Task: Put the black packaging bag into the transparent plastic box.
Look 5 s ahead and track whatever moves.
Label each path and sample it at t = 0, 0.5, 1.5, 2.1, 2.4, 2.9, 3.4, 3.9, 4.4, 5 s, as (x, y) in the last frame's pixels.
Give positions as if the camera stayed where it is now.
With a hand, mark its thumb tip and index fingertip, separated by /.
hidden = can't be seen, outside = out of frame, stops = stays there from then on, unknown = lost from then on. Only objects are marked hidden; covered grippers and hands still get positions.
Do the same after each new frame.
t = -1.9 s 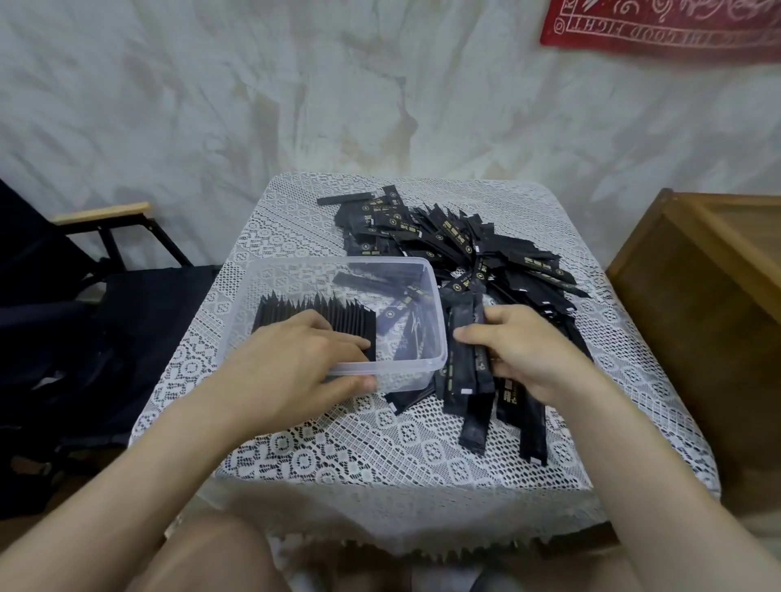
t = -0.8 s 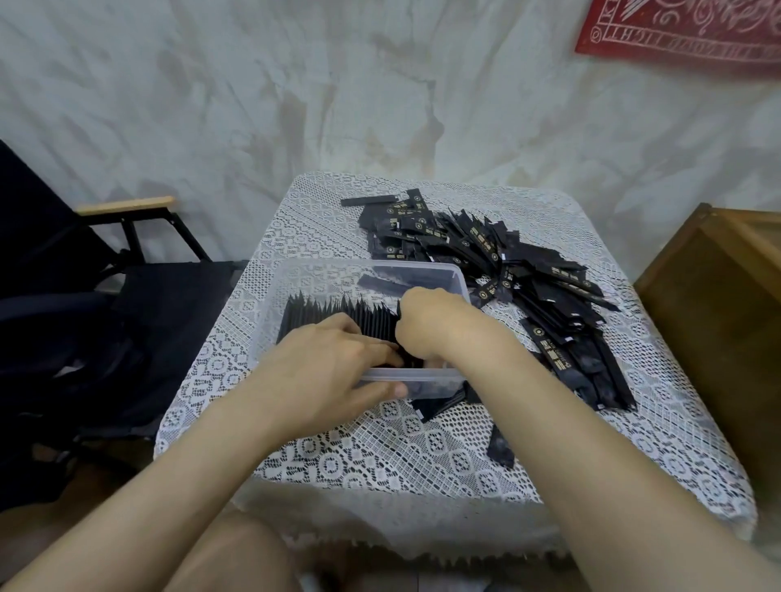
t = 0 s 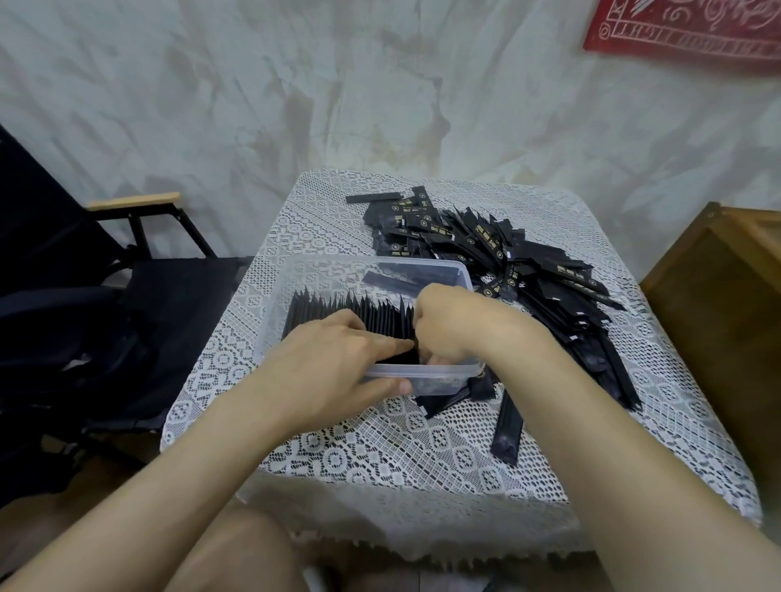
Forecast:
bunch of black sachets: hidden hidden hidden hidden hidden (477, 355) (480, 359) (481, 352) (487, 334) (414, 330)
left hand: (416, 380)/(420, 328) (414, 384)/(423, 351) (417, 384)/(403, 364) (421, 382)/(399, 374) (423, 389)/(410, 375) (417, 392)/(404, 380) (411, 398)/(403, 380) stops
right hand: (430, 330)/(422, 344) (427, 337)/(419, 349) (417, 330)/(410, 337) (421, 319)/(407, 332) (461, 322)/(438, 301) (481, 354)/(493, 359) (464, 344)/(477, 356) (456, 331)/(479, 336) (474, 327)/(495, 331) (433, 331)/(432, 324)

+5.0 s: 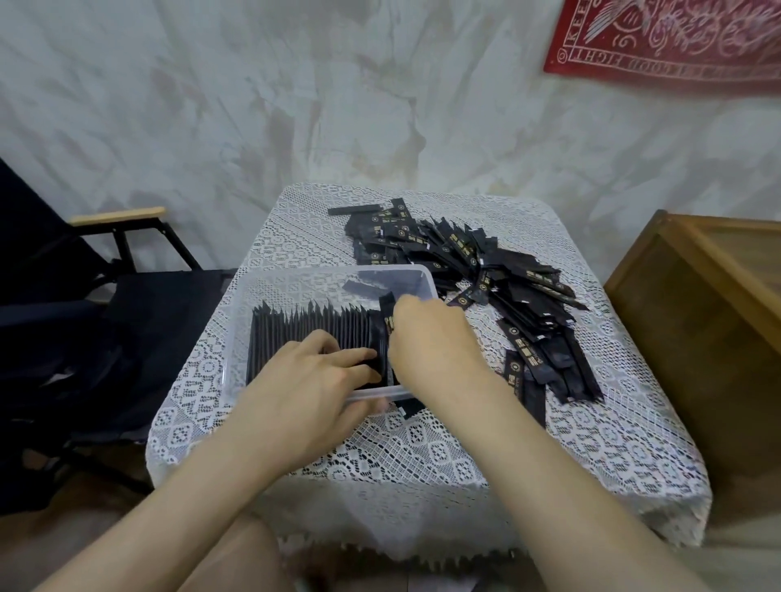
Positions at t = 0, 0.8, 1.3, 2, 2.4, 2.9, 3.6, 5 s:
bunch of black sachets: (389, 332) (384, 345) (383, 338) (383, 338) (379, 341) stops
left hand: (386, 396)/(375, 381) (390, 400)/(378, 361) (385, 397)/(380, 354) (383, 399)/(379, 364) (387, 400)/(379, 358) (378, 409)/(380, 373) (385, 410)/(375, 376) (385, 406)/(377, 376)
right hand: (407, 332)/(406, 326) (409, 342)/(400, 349) (397, 333)/(402, 330) (392, 342)/(399, 344) (392, 344)/(387, 362) (394, 344)/(385, 346) (399, 344)/(385, 332) (460, 388)/(505, 381)

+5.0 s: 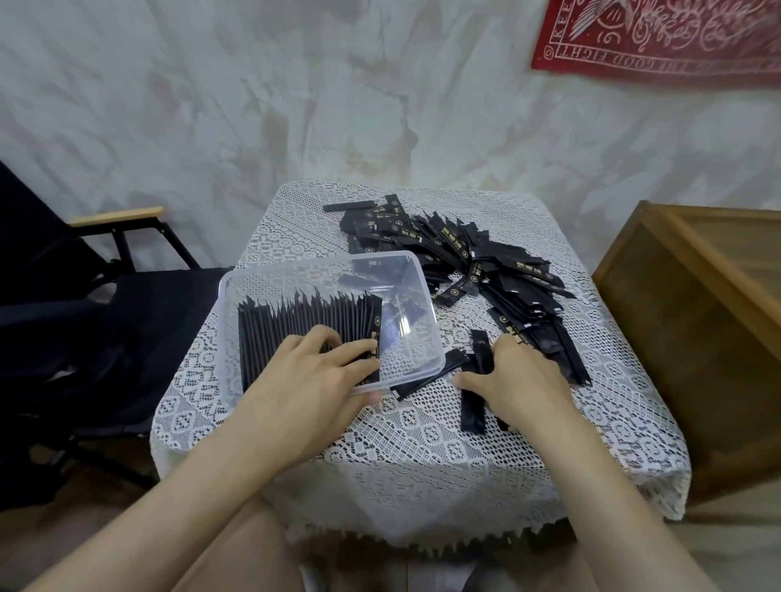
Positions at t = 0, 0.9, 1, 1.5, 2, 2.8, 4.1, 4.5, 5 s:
bunch of black sachets: (478, 381) (507, 342) (489, 300) (387, 306) (385, 331) (383, 331) (392, 329) stops
left hand: (379, 391)/(371, 364) (380, 390)/(372, 364) (380, 389)/(372, 364) (373, 393)/(364, 365) (377, 392)/(377, 346) (375, 398)/(378, 363) (384, 389)/(382, 374) stops
right hand: (451, 373)/(494, 367) (494, 326)/(500, 331) (474, 280)/(482, 283) (400, 311)/(404, 295) (399, 337)/(398, 335) (405, 347)/(392, 339) (498, 327)/(532, 312) (493, 325)/(512, 306) (458, 284)/(508, 292)

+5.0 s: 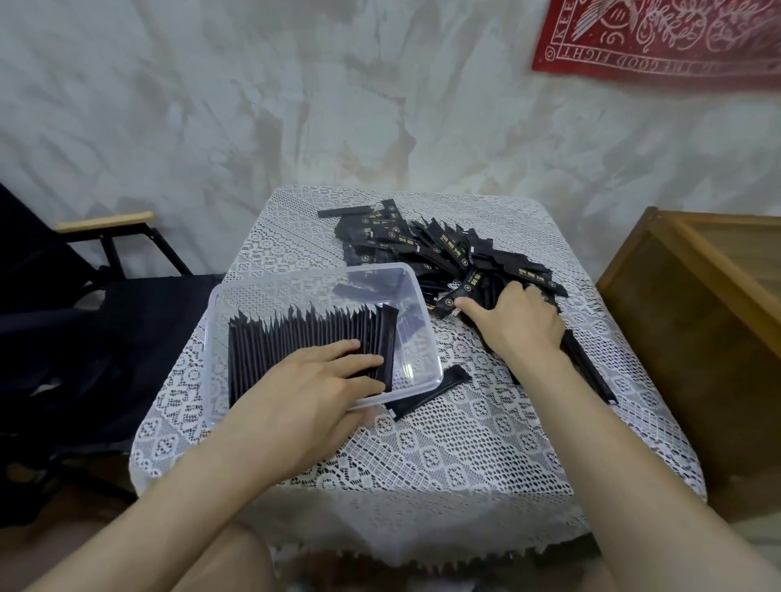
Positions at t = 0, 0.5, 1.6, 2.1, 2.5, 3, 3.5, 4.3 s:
bunch of black sachets: (488, 311) (493, 330) (461, 344) (467, 347) (400, 317) (393, 345) (395, 343) (398, 355)
left hand: (375, 413)/(381, 388) (375, 410)/(379, 392) (375, 413)/(381, 389) (377, 413)/(384, 384) (377, 408)/(382, 388) (378, 410)/(382, 386) (383, 407)/(387, 344) (391, 409)/(403, 357)
right hand: (458, 295)/(510, 302) (481, 325)/(493, 331) (443, 336)/(470, 341) (461, 342)/(476, 353) (394, 312)/(409, 319) (386, 326)/(403, 324) (411, 320)/(401, 317) (417, 360)/(411, 311)

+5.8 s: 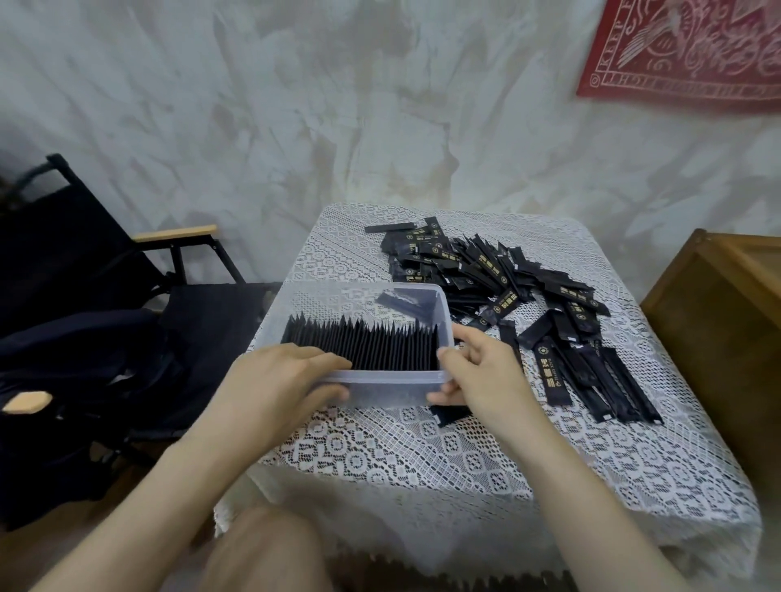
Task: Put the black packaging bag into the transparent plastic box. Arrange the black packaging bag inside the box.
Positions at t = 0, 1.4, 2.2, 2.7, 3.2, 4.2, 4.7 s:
stack of black sachets: (592, 381) (592, 377) (561, 382) (525, 372) (514, 376) (510, 370) (432, 322)
left hand: (351, 388)/(349, 372) (536, 361)/(519, 351) (529, 367)/(525, 364) (529, 365)/(527, 376) (505, 361)/(518, 356) (499, 370)/(528, 358) (332, 303)/(340, 278)
right hand: (440, 351)/(448, 316) (565, 360)/(604, 364) (546, 359)/(560, 381) (552, 334)/(533, 358) (527, 379)/(539, 397) (512, 370)/(511, 382) (430, 311)/(441, 324)

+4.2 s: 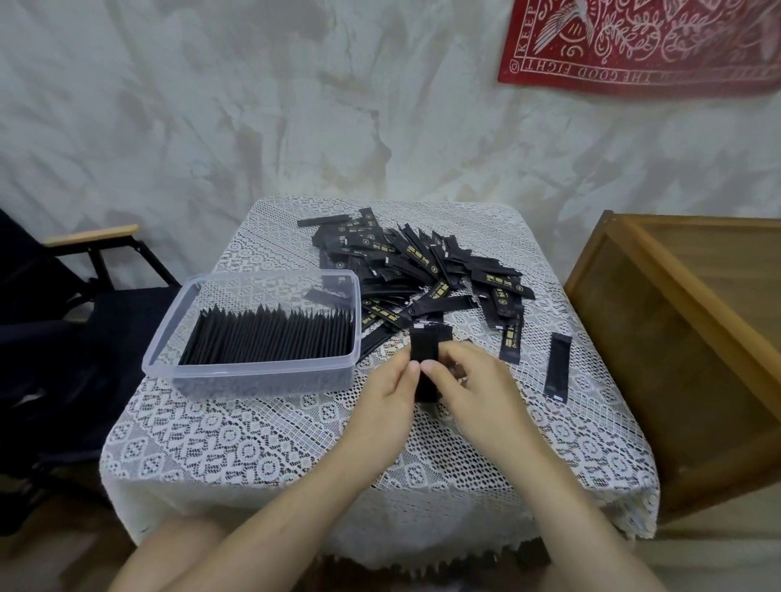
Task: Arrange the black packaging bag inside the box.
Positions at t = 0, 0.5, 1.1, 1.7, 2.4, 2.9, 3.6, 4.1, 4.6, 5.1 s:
transparent plastic box: (259, 332) (259, 332) (290, 337) (291, 334) (289, 339) (279, 338) (304, 344) (304, 343) (308, 345) (313, 345)
stack of black sachets: (427, 360) (340, 317) (213, 332) (202, 335) (223, 339) stops
bunch of black sachets: hidden hidden (402, 352) (402, 352) (402, 352) (448, 360) (447, 351) (469, 367) (459, 344) (307, 343)
left hand: (414, 360)/(442, 346) (222, 303)/(232, 276) (190, 349)/(175, 298) (192, 347)/(182, 299) (198, 344)/(181, 298) (213, 351)/(188, 304) (236, 355)/(213, 310) (242, 354)/(221, 307) (242, 359)/(225, 312) (248, 363)/(221, 315)
right hand: (426, 360)/(427, 372) (335, 305)/(347, 318) (201, 331)/(224, 338) (211, 341)/(212, 348) (252, 317)/(240, 320) (427, 341)/(459, 346) (444, 344)/(455, 355) (464, 356)/(483, 356) (461, 340)/(450, 340) (296, 325)/(315, 341)

